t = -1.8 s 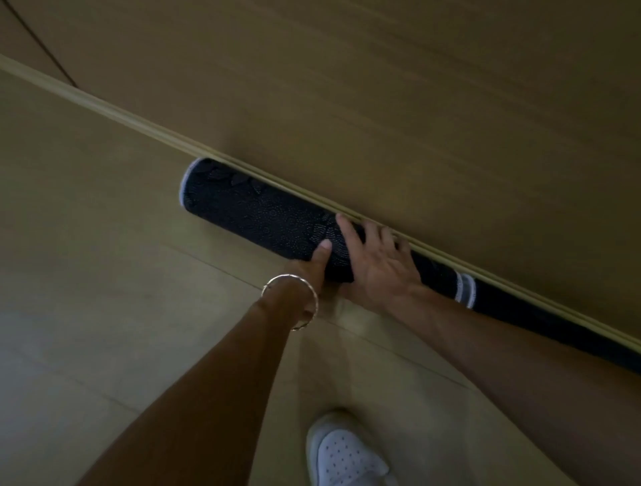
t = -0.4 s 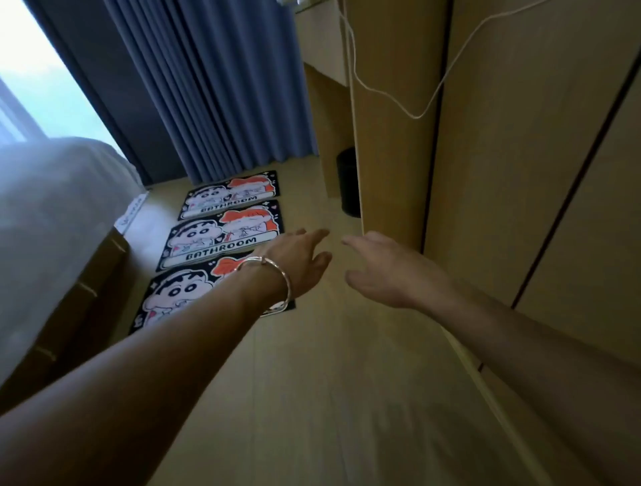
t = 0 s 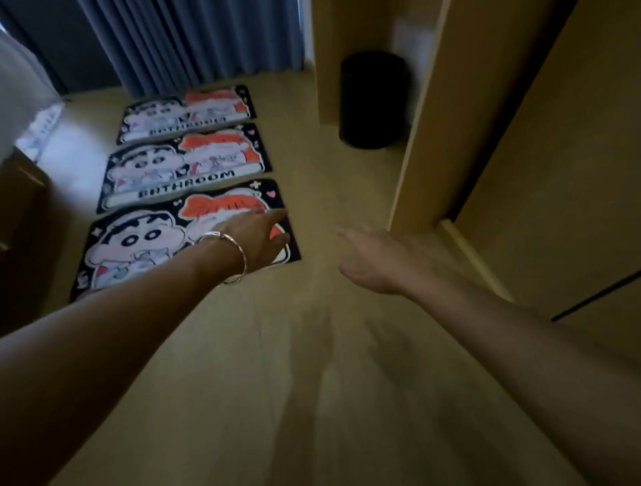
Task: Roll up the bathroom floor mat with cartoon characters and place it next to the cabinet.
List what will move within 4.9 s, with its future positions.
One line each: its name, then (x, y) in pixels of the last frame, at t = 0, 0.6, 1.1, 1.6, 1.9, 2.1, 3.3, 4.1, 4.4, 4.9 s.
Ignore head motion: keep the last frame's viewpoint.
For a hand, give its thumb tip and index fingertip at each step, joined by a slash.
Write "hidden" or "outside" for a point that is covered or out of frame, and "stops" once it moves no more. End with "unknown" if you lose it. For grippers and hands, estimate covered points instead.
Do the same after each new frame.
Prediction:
cartoon bathroom floor mat: (182, 235) (182, 235) (182, 235) (182, 245) (183, 245) (178, 247) (139, 303) (136, 297) stops
left hand: (288, 229)/(285, 203) (177, 189)/(184, 175) (185, 278)/(179, 266) (183, 303)/(179, 279) (187, 295)/(174, 277) (178, 303)/(173, 284) (221, 367)/(209, 367) (181, 325)/(171, 326) (166, 316)/(162, 319) (168, 333)/(162, 330)
right hand: (340, 258)/(338, 232) (177, 152)/(184, 140) (207, 274)/(208, 257) (206, 288)/(201, 266) (204, 282)/(201, 282) (197, 287)/(199, 290) (223, 354)/(224, 357) (182, 318)/(178, 320) (186, 315)/(177, 307) (191, 320)/(182, 312)

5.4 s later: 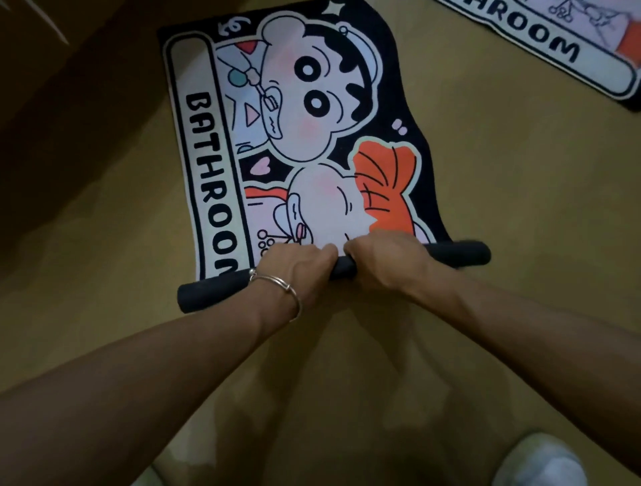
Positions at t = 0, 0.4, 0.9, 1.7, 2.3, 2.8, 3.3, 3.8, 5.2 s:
cartoon bathroom floor mat: (311, 162) (309, 164) (305, 166) (307, 173) (311, 176) (320, 174) (321, 179) (331, 185) (340, 194)
left hand: (326, 262)/(324, 252) (314, 267)/(318, 254) (310, 262)/(312, 255) (312, 268)/(317, 255) (313, 263)/(317, 249) (322, 262)/(330, 241) (322, 267)/(330, 249) (320, 267)/(328, 248) (337, 269)/(341, 247)
right hand: (354, 266)/(352, 262) (350, 271)/(345, 265) (340, 267)/(338, 258) (341, 277)/(337, 259) (340, 274)/(335, 258) (348, 278)/(339, 257) (347, 272)/(341, 253) (351, 282)/(341, 257) (354, 290)/(343, 259)

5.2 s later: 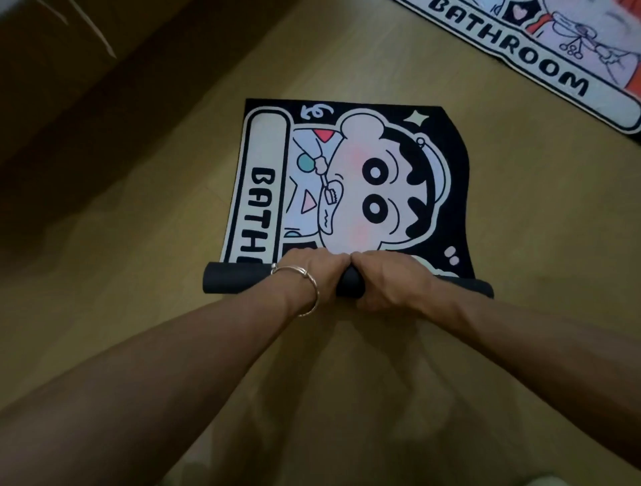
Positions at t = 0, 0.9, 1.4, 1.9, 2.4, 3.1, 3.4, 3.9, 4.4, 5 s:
cartoon bathroom floor mat: (349, 205) (348, 216) (343, 211) (345, 220) (337, 222) (338, 227) (339, 231) (344, 246) (339, 247) (339, 255)
left hand: (341, 277)/(346, 256) (345, 275)/(351, 252) (336, 261)/(341, 240) (339, 266)/(354, 238) (343, 271)/(341, 238) (342, 265)/(339, 234) (341, 273)/(338, 241) (330, 257)/(337, 229) (337, 266)/(336, 230) (330, 271)/(330, 238)
right hand: (356, 298)/(348, 267) (361, 290)/(356, 261) (364, 280)/(361, 253) (365, 291)/(354, 258) (347, 272)/(345, 242) (346, 271)/(345, 238) (344, 271)/(340, 238) (352, 282)/(344, 247) (343, 267)/(337, 226) (338, 277)/(338, 228)

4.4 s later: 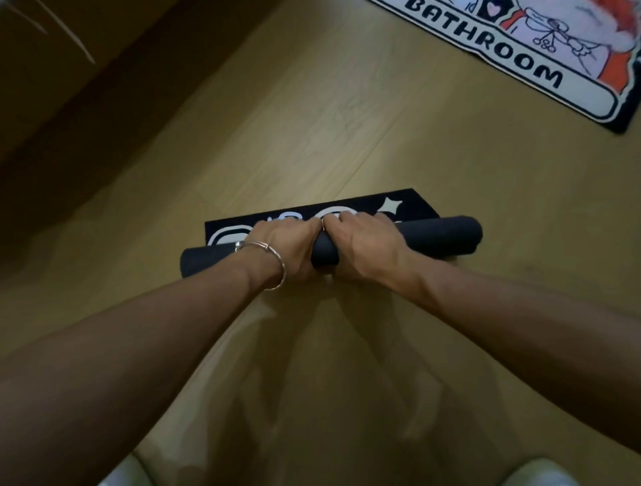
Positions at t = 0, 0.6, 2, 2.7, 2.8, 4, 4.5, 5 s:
cartoon bathroom floor mat: (325, 243) (325, 252) (342, 222) (430, 213) (454, 242) outside outside outside
left hand: (324, 262)/(322, 227) (318, 268)/(316, 235) (345, 245)/(327, 223) (442, 234)/(424, 230) (468, 250)/(444, 250) outside outside outside
right hand: (329, 263)/(322, 223) (326, 273)/(324, 225) (341, 236)/(334, 206) (441, 237)/(447, 179) (463, 258)/(472, 213) outside outside outside

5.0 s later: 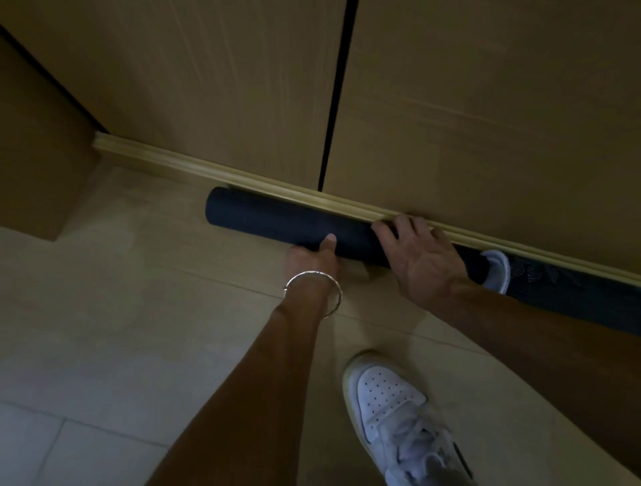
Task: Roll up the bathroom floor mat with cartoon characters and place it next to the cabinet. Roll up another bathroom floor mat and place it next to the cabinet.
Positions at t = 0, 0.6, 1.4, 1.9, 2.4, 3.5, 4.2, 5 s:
cartoon bathroom floor mat: (346, 238) (345, 255) hidden hidden hidden hidden hidden hidden
left hand: (338, 228)/(323, 248) (209, 269)/(210, 267) unknown
right hand: (394, 259)/(372, 214) (236, 291)/(222, 264) unknown

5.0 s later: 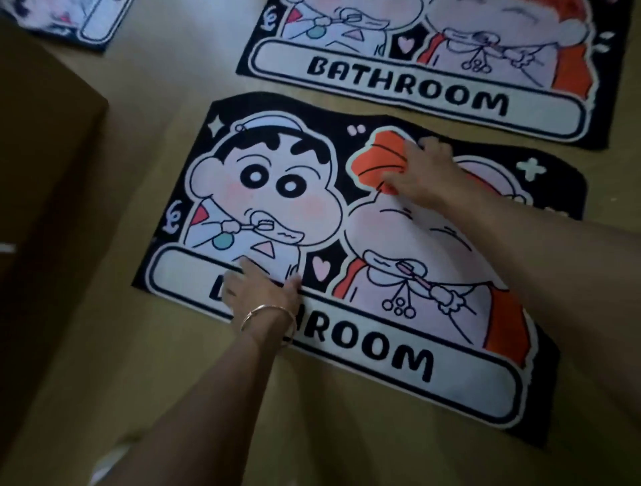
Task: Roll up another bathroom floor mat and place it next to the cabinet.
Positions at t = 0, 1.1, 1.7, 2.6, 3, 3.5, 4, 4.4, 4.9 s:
cartoon bathroom floor mat: (346, 246) (345, 253) (402, 180) (396, 186) (394, 185) (397, 183) (400, 185) (396, 184) (392, 184)
left hand: (297, 273)/(243, 256) (220, 281)/(210, 279) (256, 83)/(250, 64) (391, 383)/(384, 339) (388, 304)/(390, 288) (416, 322)/(395, 304) (387, 304)/(387, 294) (392, 295)/(385, 288) (390, 290)/(386, 285)
right hand: (382, 171)/(407, 143) (404, 135)/(397, 141) (497, 111)/(499, 138) (408, 390)/(388, 344) (405, 304)/(396, 288) (405, 315)/(400, 299) (421, 311)/(411, 297) (417, 313)/(410, 303) (414, 307)/(407, 294)

